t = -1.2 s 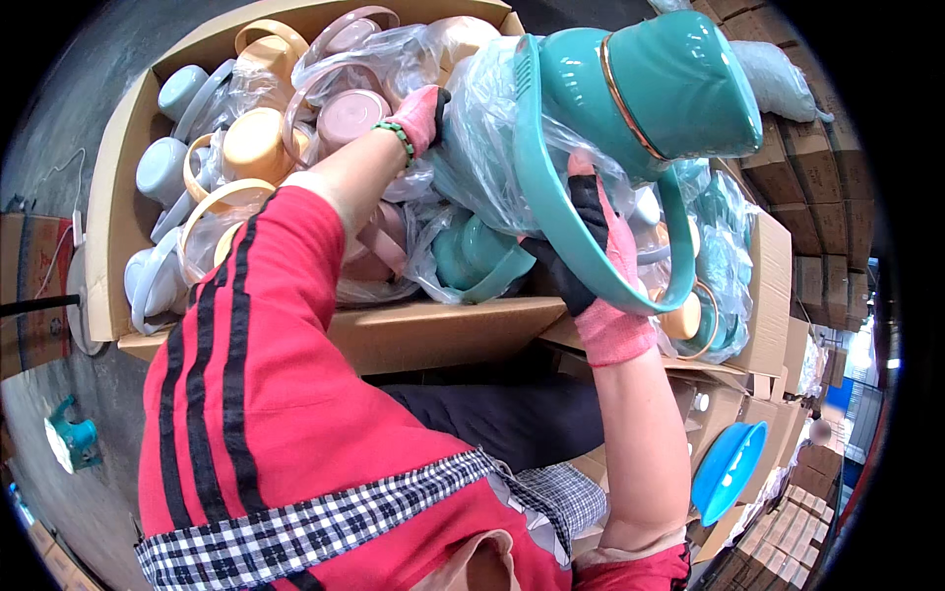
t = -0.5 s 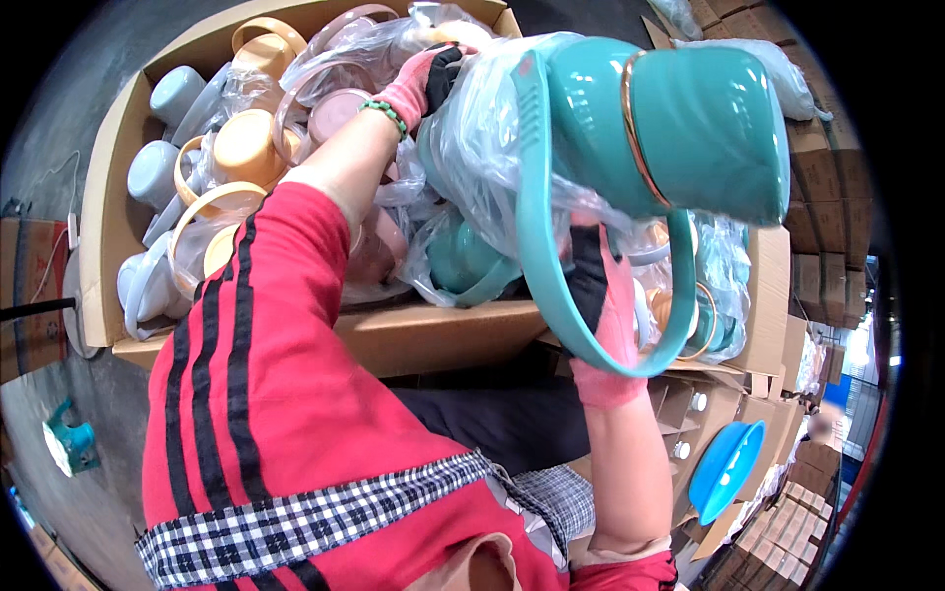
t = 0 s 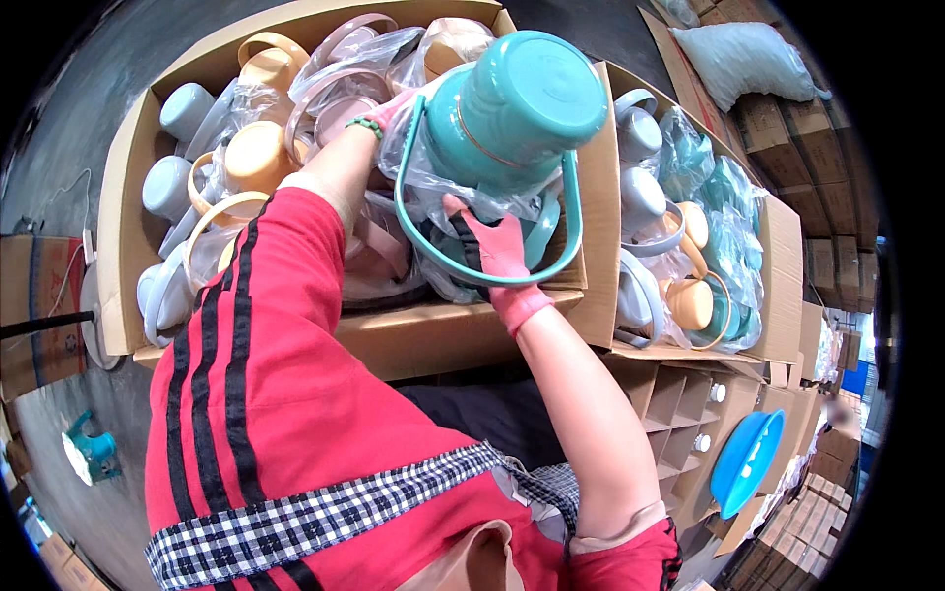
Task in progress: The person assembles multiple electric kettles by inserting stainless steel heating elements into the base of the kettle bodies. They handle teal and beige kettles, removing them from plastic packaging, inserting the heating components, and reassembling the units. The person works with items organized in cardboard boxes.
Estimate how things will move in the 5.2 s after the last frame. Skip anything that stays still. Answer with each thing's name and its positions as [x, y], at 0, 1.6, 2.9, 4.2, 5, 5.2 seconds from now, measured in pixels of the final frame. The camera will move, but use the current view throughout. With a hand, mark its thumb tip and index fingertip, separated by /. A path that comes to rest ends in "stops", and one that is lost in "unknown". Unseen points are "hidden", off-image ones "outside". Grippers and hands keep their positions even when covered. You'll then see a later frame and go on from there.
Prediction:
beige kettle body: [450, 52] [450, 52] [806, 332] [622, 532] [634, 565] [620, 538]
clear plastic bag: [440, 41] [440, 41] [800, 406] [562, 507] [594, 507] [593, 493]
left hand: [446, 92]/[459, 98] [473, 153]/[475, 110] unknown
right hand: [453, 201]/[460, 194] [460, 369]/[470, 335] [699, 474]/[745, 464] [581, 549]/[623, 544] outside/[690, 578] outside

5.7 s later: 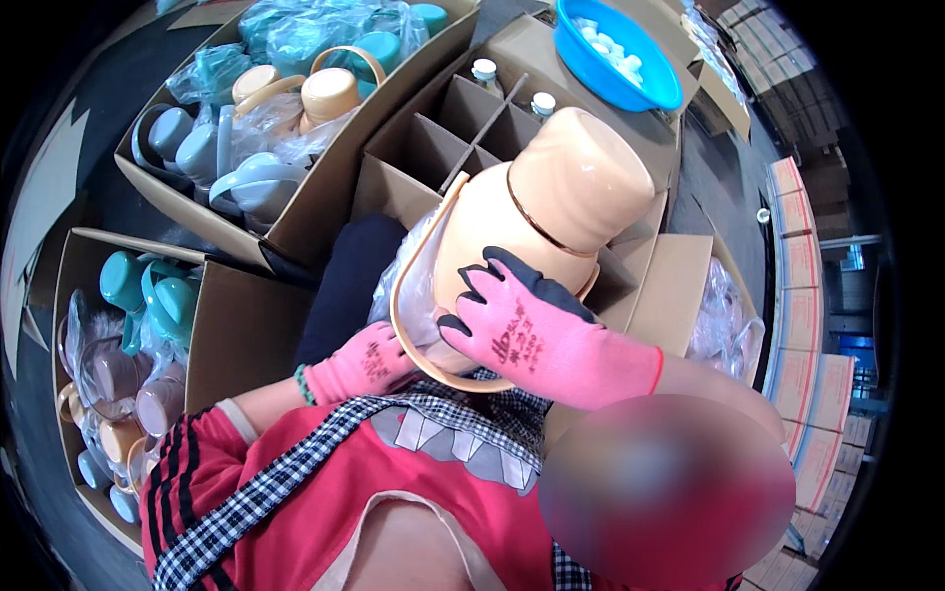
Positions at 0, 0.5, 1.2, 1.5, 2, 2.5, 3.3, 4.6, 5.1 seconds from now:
beige kettle body: [495, 251] [550, 275] [468, 262] [455, 266] [449, 257] [456, 251] [459, 265] stops
clear plastic bag: [409, 288] [413, 286] [389, 330] [394, 312] stops
beige base cap with black center: hidden hidden [501, 170] [476, 167] [481, 172] [484, 164] [514, 106] [437, 95] [437, 92]
shiny silver inner liner: [542, 106] [542, 106] [542, 106] [542, 106] [542, 106] [542, 106] hidden [544, 113] [565, 93]
left hand: [413, 378]/[426, 356] [334, 298]/[329, 281] [384, 338]/[389, 337] [382, 104]/[397, 112] [459, 166]/[460, 152] [484, 162]/[466, 132] [495, 145]/[467, 99] [404, 93]/[414, 94] [398, 103]/[404, 101]
right hand: [490, 347]/[472, 325] [670, 283]/[689, 238] [423, 376]/[446, 340] [494, 357]/[486, 327] [521, 199]/[522, 182] [563, 175]/[542, 172] [515, 163]/[585, 97] [533, 119]/[552, 106] [589, 78]/[607, 69]

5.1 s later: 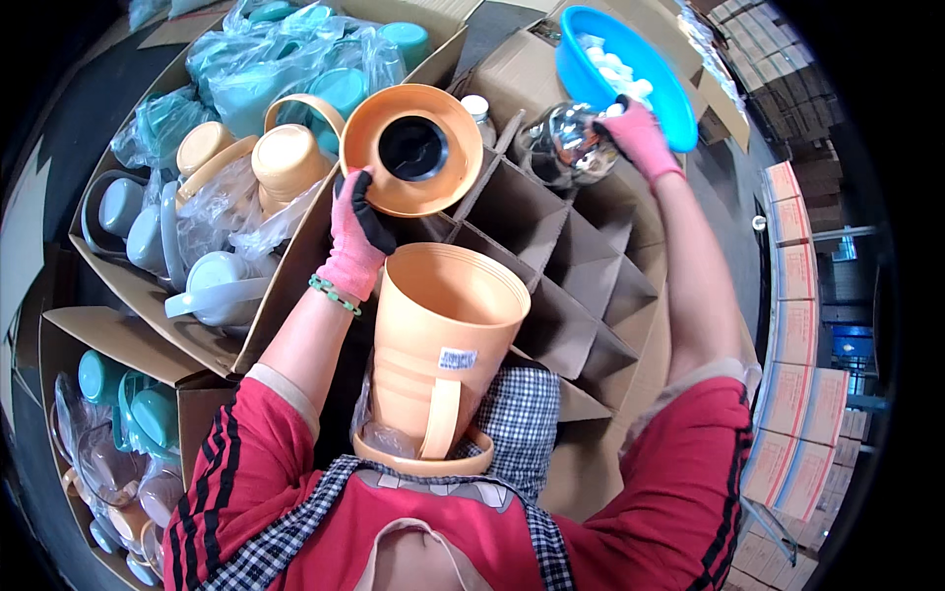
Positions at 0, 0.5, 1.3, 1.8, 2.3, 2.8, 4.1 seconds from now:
beige kettle body: [440, 355] [440, 355] [440, 355] [442, 372] [444, 381] [449, 388] [450, 397]
beige base cap with black center: [412, 149] [318, 152] [327, 251] [304, 293] [309, 304] [315, 297] [422, 206]
shiny silver inner liner: [569, 145] [584, 130] [502, 211] [466, 303] [464, 309] [464, 316] [473, 331]
left hand: [364, 171]/[372, 166] [435, 154]/[458, 121] [353, 225]/[405, 207] [339, 283]/[391, 258] [327, 293]/[389, 275] [345, 278]/[403, 264] [379, 207]/[381, 156]
right hand: [597, 121]/[617, 107] [690, 271]/[668, 256] [568, 241]/[562, 206] [515, 341]/[471, 284] [467, 340]/[467, 283] [450, 344]/[471, 308] [548, 235]/[495, 226]

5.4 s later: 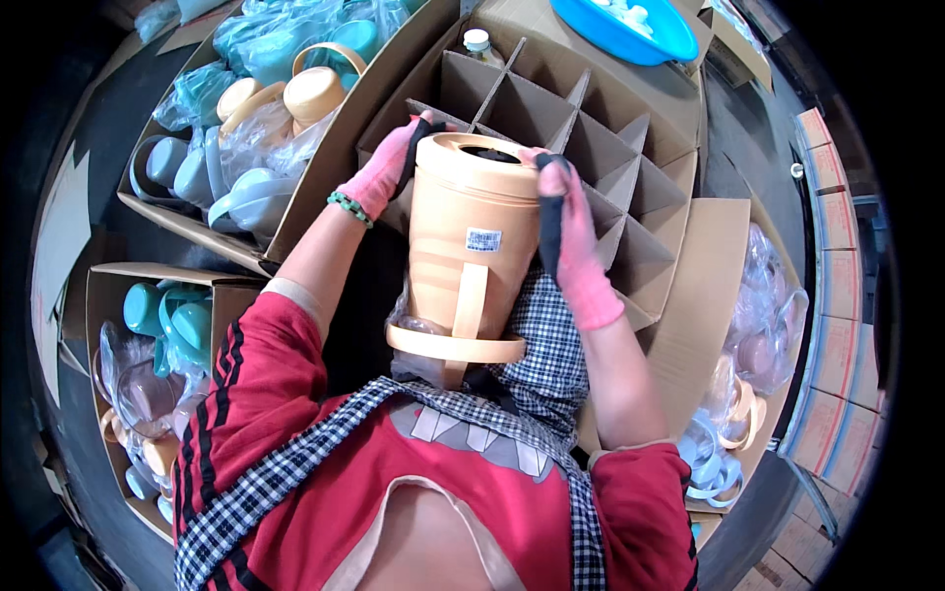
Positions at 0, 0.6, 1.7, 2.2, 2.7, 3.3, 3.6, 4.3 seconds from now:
beige kettle body: [470, 254] [463, 250] [468, 271] [477, 297] [475, 293] [464, 272] [482, 276] [575, 298]
clear plastic bag: [409, 318] [409, 318] [409, 318] [409, 318] [409, 318] [409, 318] [409, 318] [411, 251]
beige base cap with black center: [481, 158] [478, 161] [500, 173] [530, 190] [536, 248] [523, 219] [533, 211] [720, 251]
left hand: [433, 111]/[459, 126] [437, 121]/[453, 140] [473, 140]/[471, 159] [539, 205]/[519, 200] [484, 161]/[513, 188] [480, 147]/[507, 168] [473, 146]/[499, 160] [360, 204]/[371, 196]
right hand: [572, 157]/[553, 148] [559, 151]/[535, 148] [570, 162]/[550, 169] [585, 147]/[556, 148] [585, 271]/[564, 258] [504, 201]/[537, 204] [501, 361]/[510, 352] [611, 396]/[603, 392]

